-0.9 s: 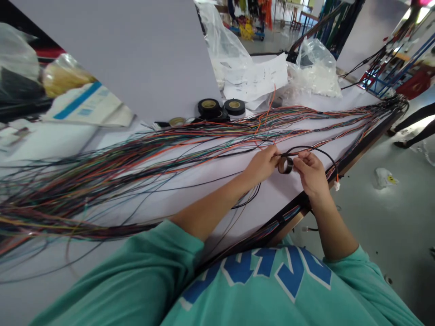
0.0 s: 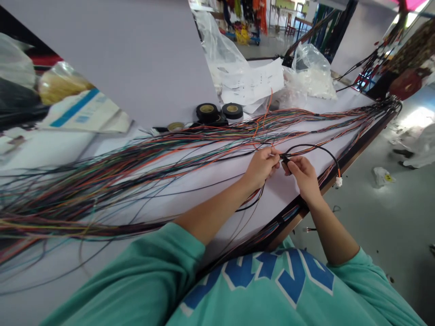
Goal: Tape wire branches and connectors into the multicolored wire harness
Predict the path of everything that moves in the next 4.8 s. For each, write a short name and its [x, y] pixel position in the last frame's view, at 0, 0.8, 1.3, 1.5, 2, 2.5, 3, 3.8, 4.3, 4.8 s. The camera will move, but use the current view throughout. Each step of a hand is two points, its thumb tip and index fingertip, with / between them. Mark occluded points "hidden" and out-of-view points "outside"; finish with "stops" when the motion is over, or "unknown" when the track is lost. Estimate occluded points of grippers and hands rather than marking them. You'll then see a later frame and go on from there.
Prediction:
black tape roll: [287, 166] [278, 149] [279, 146] [283, 151] [288, 159] hidden hidden [288, 143] [291, 161] [286, 167]
left hand: [278, 157]/[282, 155] [279, 159]/[276, 160] [279, 159]/[281, 152] [280, 161]/[280, 154] [279, 156]/[284, 151] [295, 154]/[286, 155] [282, 147]/[284, 151] [290, 152]/[288, 160] [283, 148]/[286, 153] [293, 153]/[287, 157]
right hand: [288, 163]/[291, 162] [280, 154]/[283, 149] [286, 160]/[287, 158] [280, 160]/[282, 152] [286, 162]/[291, 157] [285, 159]/[287, 154] [282, 156]/[283, 151] [288, 144]/[293, 138] [293, 160]/[297, 157] [280, 162]/[281, 163]

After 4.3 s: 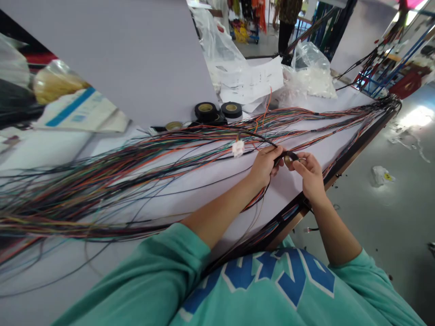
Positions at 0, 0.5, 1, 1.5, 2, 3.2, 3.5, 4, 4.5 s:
black tape roll: [291, 160] [285, 166] [295, 165] [304, 164] [293, 164] [290, 177] [290, 176] [290, 178] [285, 180]
wire harness branch with white connector: [281, 155] [283, 153] [277, 143] [279, 154] [282, 169] [278, 181] [278, 182] [278, 183] [275, 184]
left hand: [282, 147]/[286, 152] [292, 152]/[286, 156] [282, 144]/[277, 148] unknown
right hand: [293, 159]/[297, 156] [280, 161]/[280, 162] [277, 154]/[280, 162] [299, 145]/[297, 156] [298, 149]/[296, 153] [290, 166]/[293, 167] [291, 166]/[293, 167] [286, 169]/[290, 168] [278, 173]/[285, 171]

